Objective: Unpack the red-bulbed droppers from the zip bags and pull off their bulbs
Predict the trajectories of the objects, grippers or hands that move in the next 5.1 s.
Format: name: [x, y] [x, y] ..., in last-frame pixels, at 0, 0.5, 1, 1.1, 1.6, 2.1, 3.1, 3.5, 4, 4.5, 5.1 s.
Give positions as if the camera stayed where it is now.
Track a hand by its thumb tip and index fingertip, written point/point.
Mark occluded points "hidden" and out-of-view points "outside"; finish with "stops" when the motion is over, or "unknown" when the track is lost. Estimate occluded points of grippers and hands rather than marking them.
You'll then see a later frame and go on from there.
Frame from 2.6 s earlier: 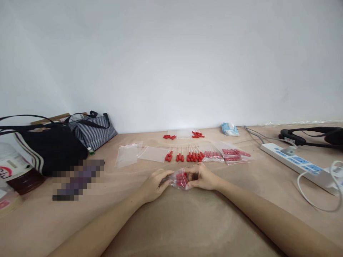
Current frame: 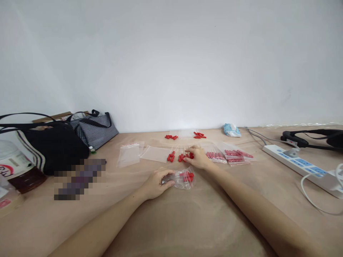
clear zip bag: [180, 179] [183, 179] [184, 180] [185, 181] [184, 178] [180, 178] [133, 151] [126, 156] stops
clear zip bag: [156, 154] [156, 154] [156, 154] [156, 154] [156, 154] [156, 154] [156, 154] [155, 153] [149, 155] stops
bunch of red-bulbed droppers: [188, 177] [189, 176] [196, 178] [198, 179] [204, 179] [208, 172] [206, 153] [187, 146] [183, 152] [177, 157] [180, 157]
left hand: [174, 182]/[176, 176] [174, 183]/[178, 173] [175, 190]/[181, 174] [174, 188]/[182, 175] [172, 182]/[176, 175] [170, 175]/[169, 169] [129, 152]/[123, 149] [163, 161]/[165, 158] [168, 155]/[170, 149] [171, 158]/[176, 151] [180, 161]/[178, 156]
right hand: [185, 157]/[185, 152] [189, 182]/[187, 177] [194, 185]/[193, 178] [198, 186]/[196, 181] [203, 189]/[198, 177] [206, 177]/[202, 174] [200, 154]/[200, 157] [188, 149]/[184, 149] [183, 153]/[180, 150] [185, 158]/[176, 154] [220, 158]/[216, 154]

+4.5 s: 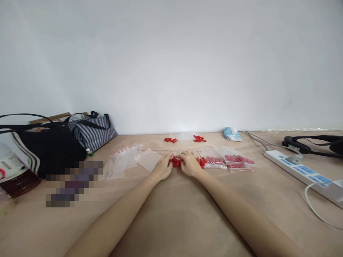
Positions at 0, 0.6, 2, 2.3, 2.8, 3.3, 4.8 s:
clear zip bag: [148, 160] [148, 160] [131, 156] [127, 159] stops
clear zip bag: hidden [230, 156] [205, 157] [176, 184] [171, 182] [168, 193] [170, 195]
bunch of red-bulbed droppers: hidden hidden [213, 157] [185, 179] [180, 178] [178, 189] [179, 190]
bunch of red-bulbed droppers: hidden hidden [213, 160] [186, 186] [180, 187] [177, 193] [178, 196]
left hand: [170, 162]/[176, 155] [179, 166]/[177, 161] [128, 165]/[134, 158] [170, 171]/[174, 165] [182, 193]/[186, 179] [181, 182]/[185, 187] [181, 183]/[184, 188]
right hand: [184, 163]/[175, 159] [220, 164]/[217, 159] [219, 163]/[219, 165] [198, 190]/[194, 192] [194, 191]/[190, 186] [191, 193]/[185, 192] [190, 189]/[187, 192]

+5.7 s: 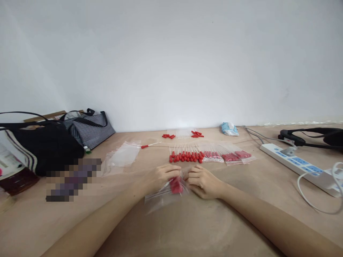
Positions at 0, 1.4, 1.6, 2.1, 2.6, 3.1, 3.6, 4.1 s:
clear zip bag: [166, 192] [176, 182] [176, 181] [178, 182] [179, 181] [173, 183] stops
red-bulbed dropper: [145, 146] [145, 146] [145, 146] [145, 146] [145, 146] [147, 145] [159, 150] [162, 155]
bunch of red-bulbed droppers: [175, 183] [180, 176] [180, 176] [186, 178] [196, 172] [213, 147] [178, 149] [173, 156]
bunch of red-bulbed droppers: [176, 189] [181, 183] [180, 183] [183, 182] [180, 176] stops
left hand: [173, 178]/[180, 177] [173, 187]/[177, 176] [173, 186]/[176, 176] [173, 186]/[176, 177] [172, 185]/[176, 177] [151, 151]/[155, 149] [158, 153]/[160, 149] [166, 153]/[169, 155]
right hand: [190, 187]/[188, 190] [188, 186]/[185, 184] [187, 190]/[187, 183] [192, 189]/[190, 182] [197, 180]/[194, 174] [211, 148]/[211, 146] [178, 151]/[174, 146] [173, 155]/[174, 153]

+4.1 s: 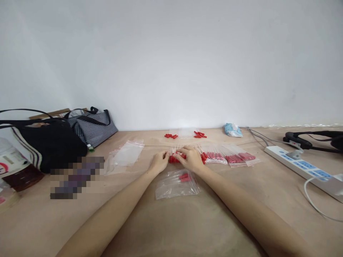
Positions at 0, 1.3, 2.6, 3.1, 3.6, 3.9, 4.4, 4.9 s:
clear zip bag: [176, 185] [180, 188] [139, 155] [129, 154] [125, 162] stops
clear zip bag: hidden hidden [245, 156] [243, 155] [204, 153] [175, 185] [183, 184] [181, 187]
red-bulbed dropper: [165, 155] [171, 159] [171, 159] [171, 159] hidden hidden hidden hidden
bunch of red-bulbed droppers: [184, 177] [191, 183] hidden hidden hidden hidden hidden hidden
bunch of red-bulbed droppers: hidden hidden hidden hidden [208, 161] [200, 170] [188, 183] [189, 185]
left hand: [169, 153]/[171, 155] [175, 197]/[182, 179] [138, 154]/[137, 155] [125, 155]/[119, 149] [168, 173]/[169, 168] [168, 168]/[170, 168] [181, 181]/[185, 179] [189, 178]/[198, 176]
right hand: [176, 155]/[177, 153] [191, 191]/[194, 185] [217, 147]/[216, 147] [231, 151]/[234, 152] [216, 153]/[210, 151] [187, 190]/[182, 189] [199, 173]/[200, 178] unknown

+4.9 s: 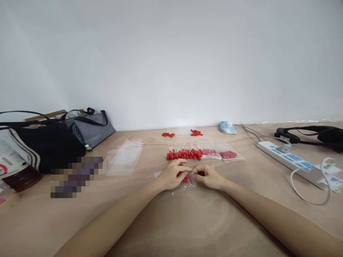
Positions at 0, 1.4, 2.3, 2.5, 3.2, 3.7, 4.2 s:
left hand: [185, 173]/[193, 171] [186, 174]/[188, 178] [185, 173]/[187, 176] [186, 175]/[184, 178] [167, 185]/[172, 171] [169, 180]/[171, 170] [168, 180]/[171, 173]

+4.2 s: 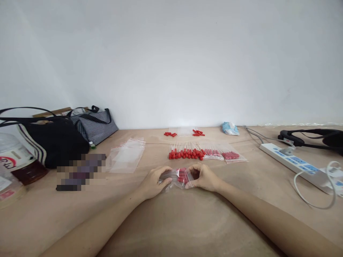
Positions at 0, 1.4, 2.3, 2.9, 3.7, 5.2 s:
clear zip bag: [177, 178] [174, 183] [174, 183] [174, 183] [171, 184] [175, 184]
bunch of red-bulbed droppers: [183, 180] [216, 149] [171, 153] [167, 156] stops
bunch of red-bulbed droppers: [182, 173] [180, 172] [180, 172] [180, 172] [180, 175] [198, 172]
left hand: [170, 179]/[173, 171] [166, 167]/[168, 161] [168, 163]/[169, 151] [167, 160]/[168, 150] [165, 159]/[167, 154] [169, 188]/[175, 172]
right hand: [185, 188]/[187, 176] [216, 147]/[218, 146] [174, 155]/[171, 152] [188, 160]/[185, 156] [188, 180]/[191, 178] [199, 179]/[200, 172]

